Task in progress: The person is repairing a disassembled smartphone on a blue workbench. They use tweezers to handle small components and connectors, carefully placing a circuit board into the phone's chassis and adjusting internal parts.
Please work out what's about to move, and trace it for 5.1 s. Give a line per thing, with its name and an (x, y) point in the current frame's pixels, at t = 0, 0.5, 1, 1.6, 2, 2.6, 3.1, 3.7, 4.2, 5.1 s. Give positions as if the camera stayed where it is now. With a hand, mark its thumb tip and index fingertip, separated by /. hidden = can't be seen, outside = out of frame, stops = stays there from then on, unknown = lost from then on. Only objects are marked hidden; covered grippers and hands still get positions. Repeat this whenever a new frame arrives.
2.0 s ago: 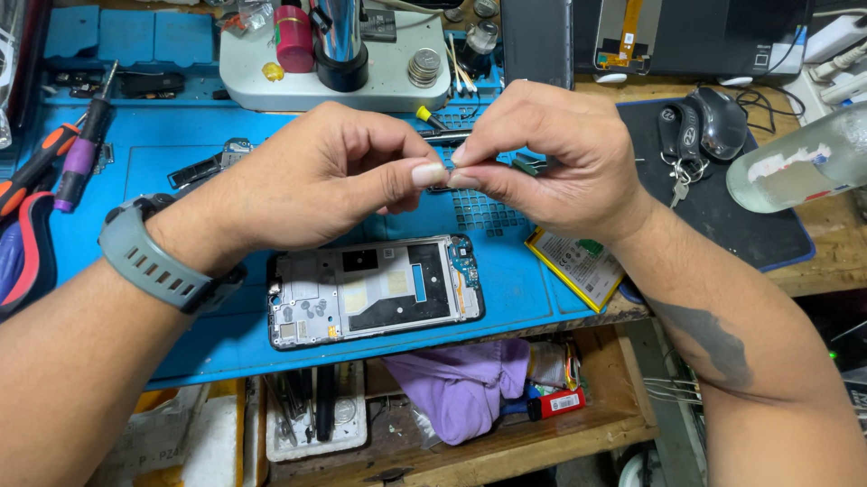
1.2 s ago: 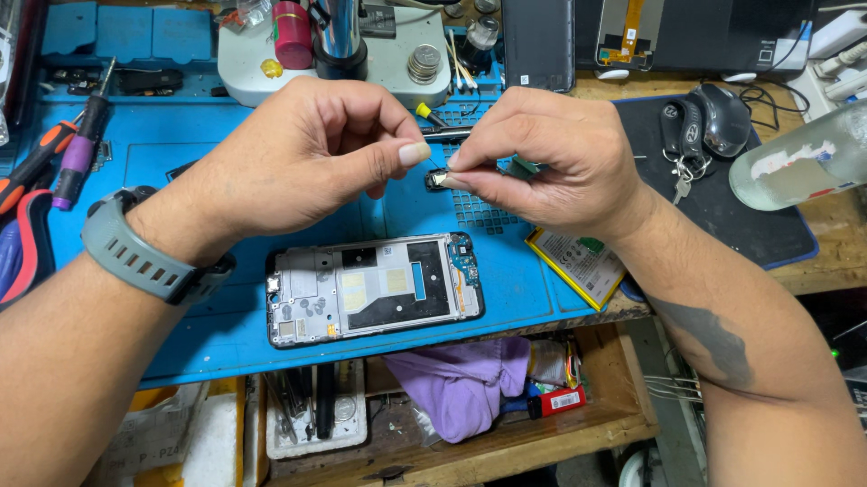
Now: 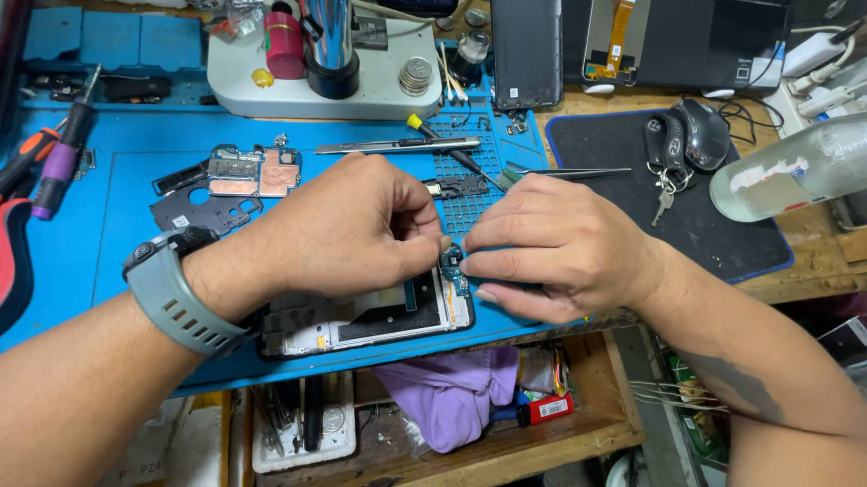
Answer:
right hand: (483, 290)/(473, 271) (462, 287)/(457, 268) (463, 289)/(458, 271) (457, 287)/(452, 269) (458, 289)/(452, 271) (458, 283)/(452, 268) (462, 287)/(456, 272) (465, 288)/(460, 273) (467, 293)/(471, 278) (456, 287)/(453, 272)

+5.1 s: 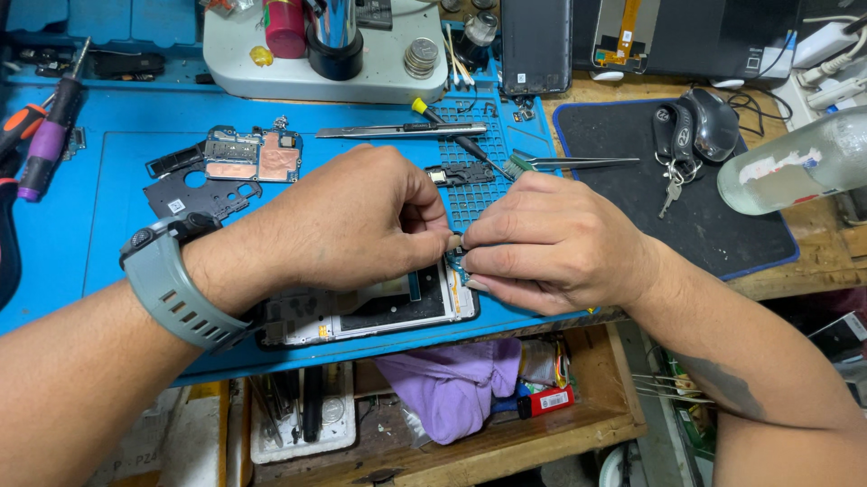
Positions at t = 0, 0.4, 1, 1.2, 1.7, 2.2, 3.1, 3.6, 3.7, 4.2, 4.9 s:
left hand: (443, 245)/(425, 241) (442, 244)/(423, 243) (442, 243)/(423, 242) (442, 242)/(423, 240) (441, 246)/(431, 239) (444, 250)/(449, 236) (446, 250)/(449, 240) (445, 250)/(443, 236) (444, 252)/(439, 238) (450, 243)/(437, 235) (442, 245)/(426, 244)
right hand: (473, 281)/(471, 266) (472, 280)/(470, 265) (478, 281)/(466, 267) (478, 281)/(463, 267) (476, 279)/(467, 263) (479, 280)/(474, 264) (492, 281)/(482, 265) (489, 276)/(480, 263) (489, 276)/(480, 263) (488, 277)/(481, 261) (484, 280)/(493, 262)

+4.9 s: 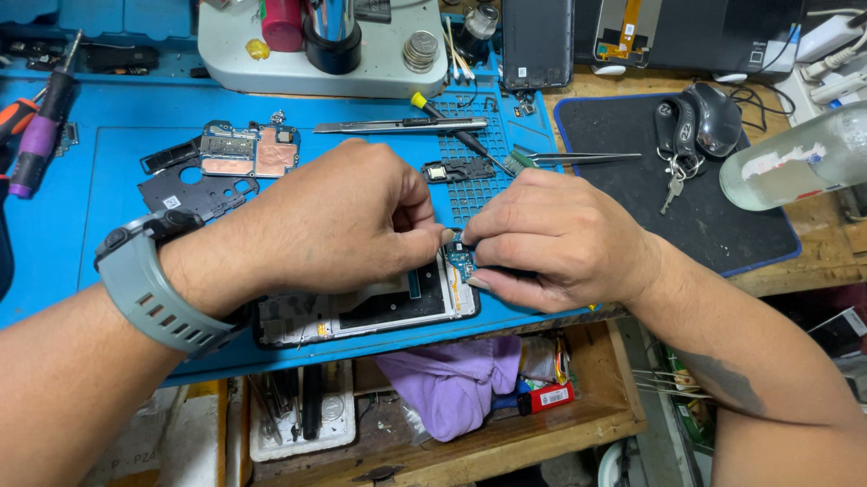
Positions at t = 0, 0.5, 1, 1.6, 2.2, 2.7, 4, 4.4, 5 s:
right hand: (475, 278)/(484, 258) (467, 277)/(468, 262) (464, 279)/(462, 266) (464, 281)/(462, 268) (464, 281)/(459, 268) (470, 277)/(465, 262) (472, 281)/(470, 269) stops

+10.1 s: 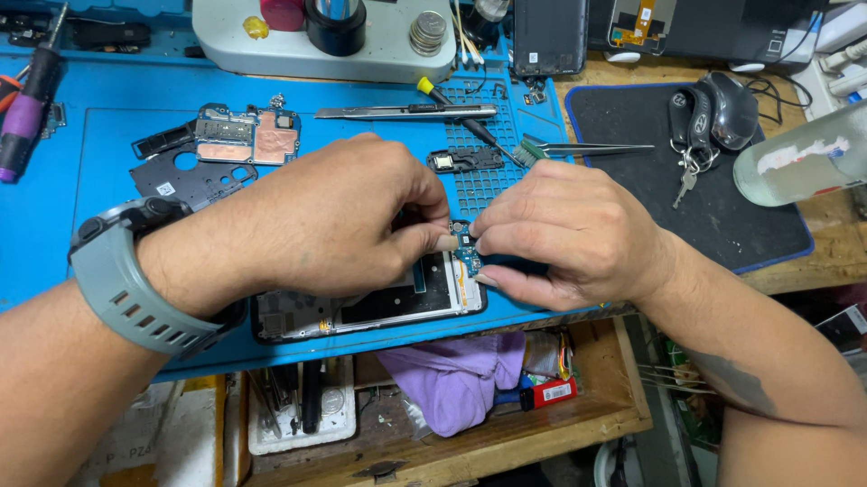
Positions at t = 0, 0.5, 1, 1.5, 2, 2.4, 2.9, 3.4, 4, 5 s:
thin black antenna cable: (452, 234) (468, 233) (491, 216) (502, 214) (479, 218) (474, 218) (472, 226) (463, 240) stops
left hand: (437, 242)/(440, 235) (442, 239)/(450, 233) (476, 236)/(482, 211) (476, 219)/(468, 200) (436, 246)/(424, 227) (431, 244)/(422, 227) (434, 246)/(421, 233) (448, 253)/(431, 235) (435, 259)/(435, 247) (432, 263)/(436, 248)
right hand: (480, 273)/(487, 245) (480, 254)/(484, 238) (496, 229)/(510, 215) (511, 225)/(523, 213) (502, 256)/(505, 239) (496, 258)/(497, 242) (494, 258)/(489, 241) (491, 264)/(485, 249) (490, 266)/(496, 247) (488, 268)/(489, 253)

